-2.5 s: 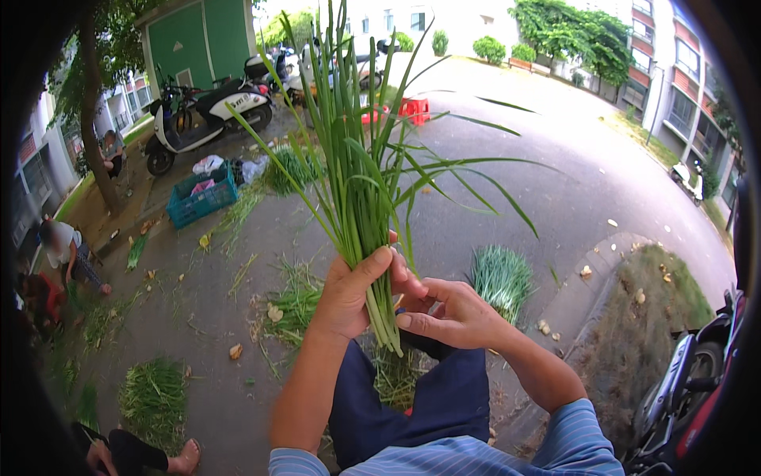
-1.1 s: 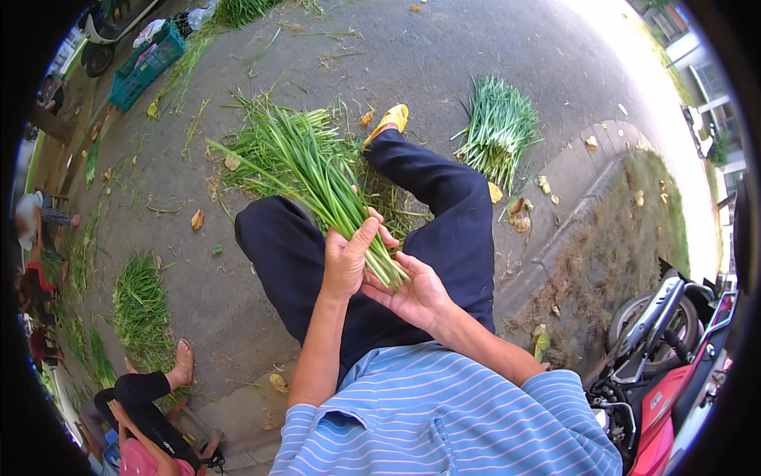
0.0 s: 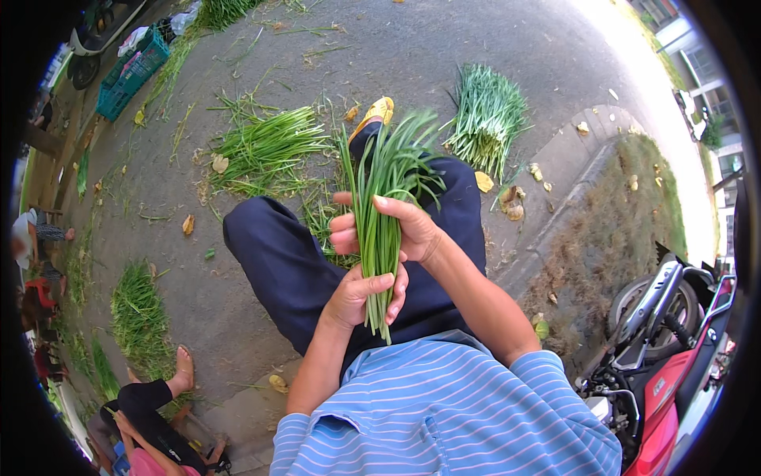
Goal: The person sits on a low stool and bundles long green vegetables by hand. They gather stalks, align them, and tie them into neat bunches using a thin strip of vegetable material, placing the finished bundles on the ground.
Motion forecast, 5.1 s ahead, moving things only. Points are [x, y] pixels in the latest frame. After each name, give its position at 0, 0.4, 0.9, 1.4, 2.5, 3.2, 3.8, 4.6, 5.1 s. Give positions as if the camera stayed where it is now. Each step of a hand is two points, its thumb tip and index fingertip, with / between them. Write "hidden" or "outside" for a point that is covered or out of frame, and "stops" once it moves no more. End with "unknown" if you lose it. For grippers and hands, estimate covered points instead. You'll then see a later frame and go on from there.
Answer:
bunch of long green chives: [380, 208] [439, 148] [456, 173] [402, 186] [356, 220] [335, 214] [342, 217] [342, 207] [344, 215]
left hand: [389, 272]/[403, 260] [451, 265]/[447, 230] [454, 265]/[449, 232] [445, 265]/[433, 237] [360, 267]/[378, 264] [338, 270]/[356, 262] [356, 287]/[360, 266] [370, 286]/[369, 263] [372, 288]/[374, 263]
right hand: [375, 198]/[340, 200] [395, 240]/[388, 215] [413, 250]/[407, 235] [400, 262]/[396, 246] [368, 249]/[358, 245] [385, 214]/[376, 212] [359, 255]/[353, 253] [353, 256]/[348, 251] [359, 257]/[350, 242]

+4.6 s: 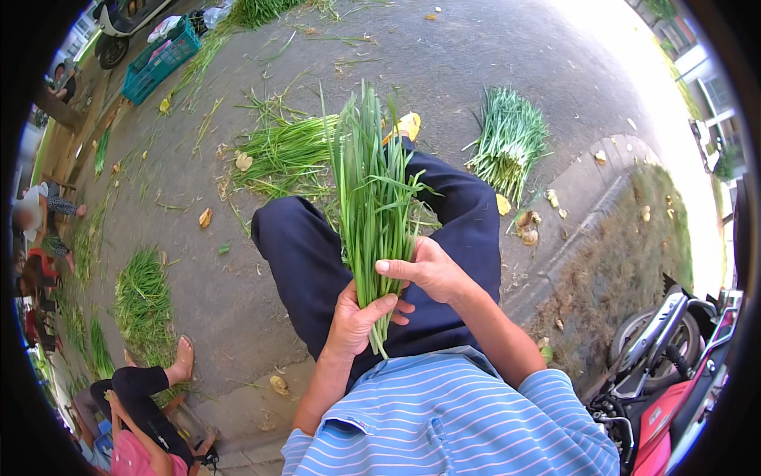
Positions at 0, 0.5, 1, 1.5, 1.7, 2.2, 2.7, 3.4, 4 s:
bunch of long green chives: [373, 217] [375, 224] [385, 232] [385, 216] [382, 217] [370, 218] [385, 217] [356, 234] [322, 293]
left hand: [393, 297]/[393, 274] [394, 298]/[398, 274] [392, 292]/[414, 280] [384, 279]/[421, 275] [385, 280]/[410, 271] [407, 286]/[408, 279] [412, 291]/[413, 283] [364, 320]/[370, 310] [324, 367]/[328, 360]
right hand: [382, 265]/[375, 260] [387, 266]/[378, 252] [382, 272]/[373, 251] [389, 273]/[373, 244] [385, 268]/[370, 243] [375, 271]/[362, 249] [378, 270]/[364, 260] [374, 214]/[382, 217] [375, 246]/[383, 247]

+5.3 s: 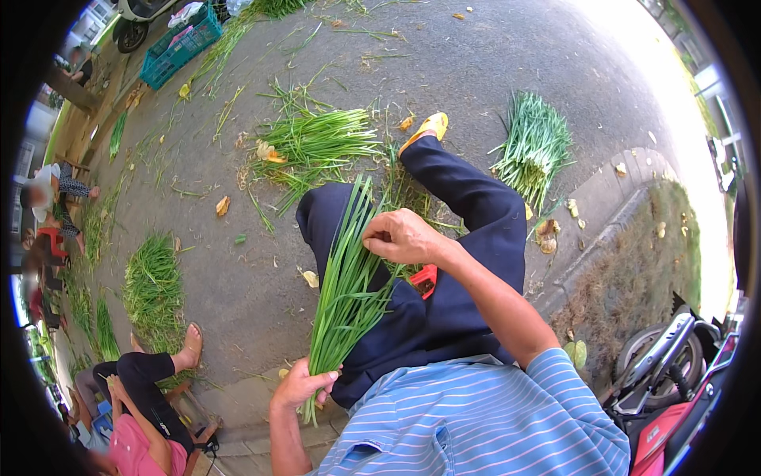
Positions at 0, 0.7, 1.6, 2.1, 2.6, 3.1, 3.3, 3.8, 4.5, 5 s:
bunch of long green chives: [345, 297] [341, 298] [314, 303] [317, 304] [383, 259] [391, 258] [389, 263] [382, 253] [351, 208] [359, 210]
left hand: [336, 375]/[339, 369] [334, 377]/[338, 372] [318, 380]/[323, 373] [326, 377]/[333, 369] [368, 325]/[344, 307] [389, 348]/[387, 324] [379, 335]/[406, 321] [385, 289]/[404, 276] [390, 258]/[384, 241] [377, 221]/[383, 240]
right hand: [372, 244]/[369, 241] [412, 194]/[414, 193] [397, 295]/[388, 270] [399, 272]/[403, 278] [360, 294]/[348, 276] [390, 256]/[357, 252] [393, 248]/[356, 245] [402, 245]/[361, 247] [389, 305]/[388, 272] [412, 312]/[413, 310]

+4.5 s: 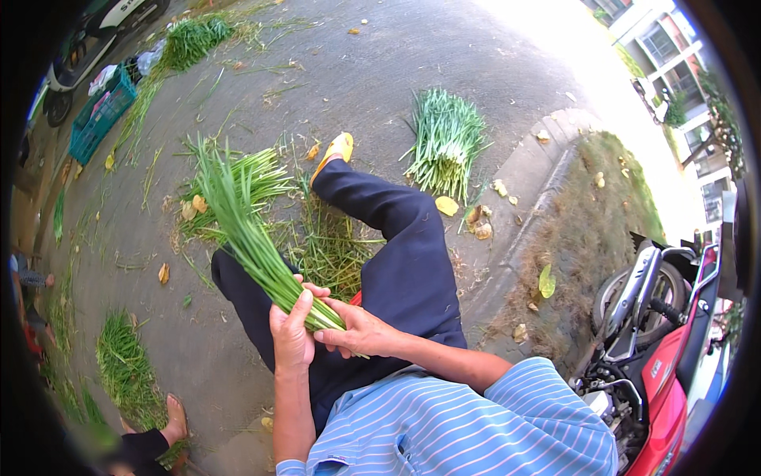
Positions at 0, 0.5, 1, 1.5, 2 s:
bunch of long green chives: [259, 253] [264, 254] [283, 258] [292, 258] [307, 249]
left hand: [305, 292]/[298, 276] [284, 260]/[294, 276] [278, 232]/[288, 240] [277, 232]/[294, 232] [321, 267]/[323, 236]
right hand: [317, 336]/[313, 305] [340, 338]/[342, 335] [364, 307]/[351, 324] [367, 301]/[357, 317] [367, 295]/[367, 306]

